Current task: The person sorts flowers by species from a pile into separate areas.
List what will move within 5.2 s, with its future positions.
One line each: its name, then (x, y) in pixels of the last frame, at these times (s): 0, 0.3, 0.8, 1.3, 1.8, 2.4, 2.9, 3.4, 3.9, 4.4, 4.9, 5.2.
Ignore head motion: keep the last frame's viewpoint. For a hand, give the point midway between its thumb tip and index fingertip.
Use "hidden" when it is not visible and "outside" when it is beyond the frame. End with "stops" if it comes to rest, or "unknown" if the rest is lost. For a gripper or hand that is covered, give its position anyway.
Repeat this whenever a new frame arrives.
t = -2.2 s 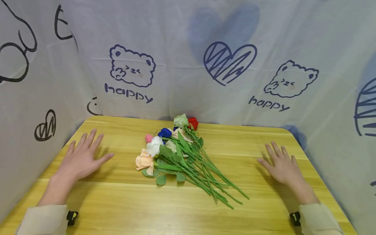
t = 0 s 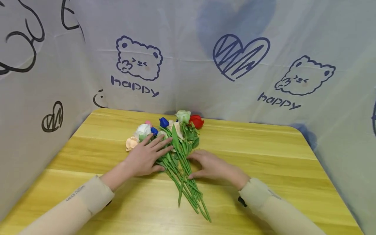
bunch of mixed artificial flowers: (173, 155) (163, 154) (145, 154) (124, 151) (111, 141) (105, 135) (105, 131) stops
pale green rose: (187, 148) (181, 146) (164, 148) (146, 144) (132, 138) (125, 133) (129, 133) (129, 133) (129, 133) (129, 133) (131, 133) (135, 136)
red rose: (190, 142) (185, 140) (172, 142) (154, 141) (140, 134) (135, 131) (141, 132) stops
left hand: (169, 155) (161, 153) (146, 154) (126, 149) (111, 142) unknown
right hand: (186, 164) (176, 159) (158, 165) (137, 162) (123, 155) (115, 150) (117, 148) (122, 145) (129, 140) (134, 140) (136, 144) (137, 145)

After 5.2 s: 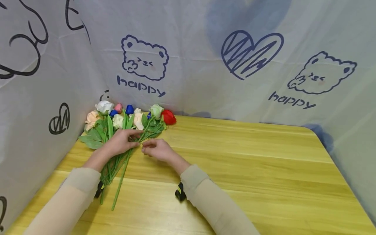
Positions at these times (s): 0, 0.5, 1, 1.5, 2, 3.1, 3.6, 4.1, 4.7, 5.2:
pale green rose: (141, 137) (142, 133) (144, 127) (142, 128) (141, 130) (147, 123) (173, 123) (227, 137) (298, 149) (313, 161)
left hand: (143, 136) (143, 133) (144, 126) (145, 125) (142, 127) (147, 124) (171, 127) (188, 138) (151, 141) (141, 145)
right hand: (143, 146) (141, 147) (136, 147) (138, 146) (139, 144) (147, 138) (172, 141) (223, 149) (290, 160) (313, 168)

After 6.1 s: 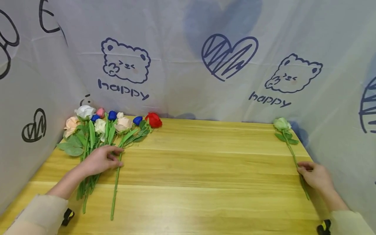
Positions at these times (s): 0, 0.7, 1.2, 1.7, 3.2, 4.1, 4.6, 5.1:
pale peach rose: (119, 162) (119, 163) (118, 162) (134, 148) (190, 131) (198, 131) (229, 130) (262, 138)
left hand: (127, 155) (126, 155) (125, 150) (137, 138) (190, 129) (189, 127) (174, 128) (147, 131)
right hand: (292, 162) (293, 163) (293, 159) (278, 145) (192, 152) (196, 150) (225, 147) (258, 152)

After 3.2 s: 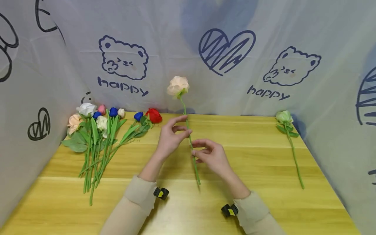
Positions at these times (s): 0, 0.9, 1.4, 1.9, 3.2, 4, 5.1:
pale peach rose: (188, 128) (195, 127) (226, 125) (259, 132) (283, 147) stops
left hand: (189, 125) (187, 123) (173, 124) (147, 127) (121, 147) (121, 146) (124, 138)
right hand: (191, 147) (195, 145) (223, 141) (255, 146) (281, 156) stops

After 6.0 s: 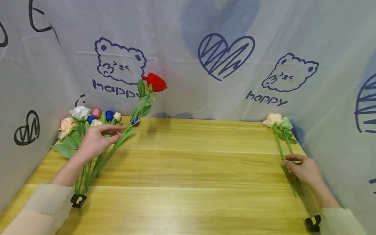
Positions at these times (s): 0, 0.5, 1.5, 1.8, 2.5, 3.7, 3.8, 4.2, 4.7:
red rose: (131, 124) (145, 115) (187, 122) (187, 124) (197, 124) (273, 133) (279, 137) (286, 146) (289, 147)
left hand: (126, 131) (143, 128) (185, 131) (186, 133) (181, 134) (128, 141) (125, 143) (118, 149) (118, 154)
right hand: (277, 156) (246, 143) (187, 156) (189, 158) (200, 158) (267, 164) (272, 165) (285, 170) (287, 172)

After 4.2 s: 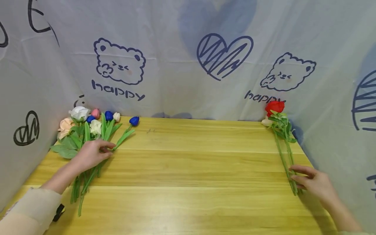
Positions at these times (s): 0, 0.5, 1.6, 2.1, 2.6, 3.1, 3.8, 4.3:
blue tulip: (112, 152) (113, 152) (116, 151) (117, 151) (121, 140) (136, 129) (179, 127) (181, 129)
left hand: (118, 149) (117, 154) (117, 155) (118, 154) (120, 144) (136, 133) (177, 133) (181, 133)
right hand: (284, 169) (286, 171) (284, 171) (283, 170) (281, 162) (248, 149) (194, 153) (182, 160)

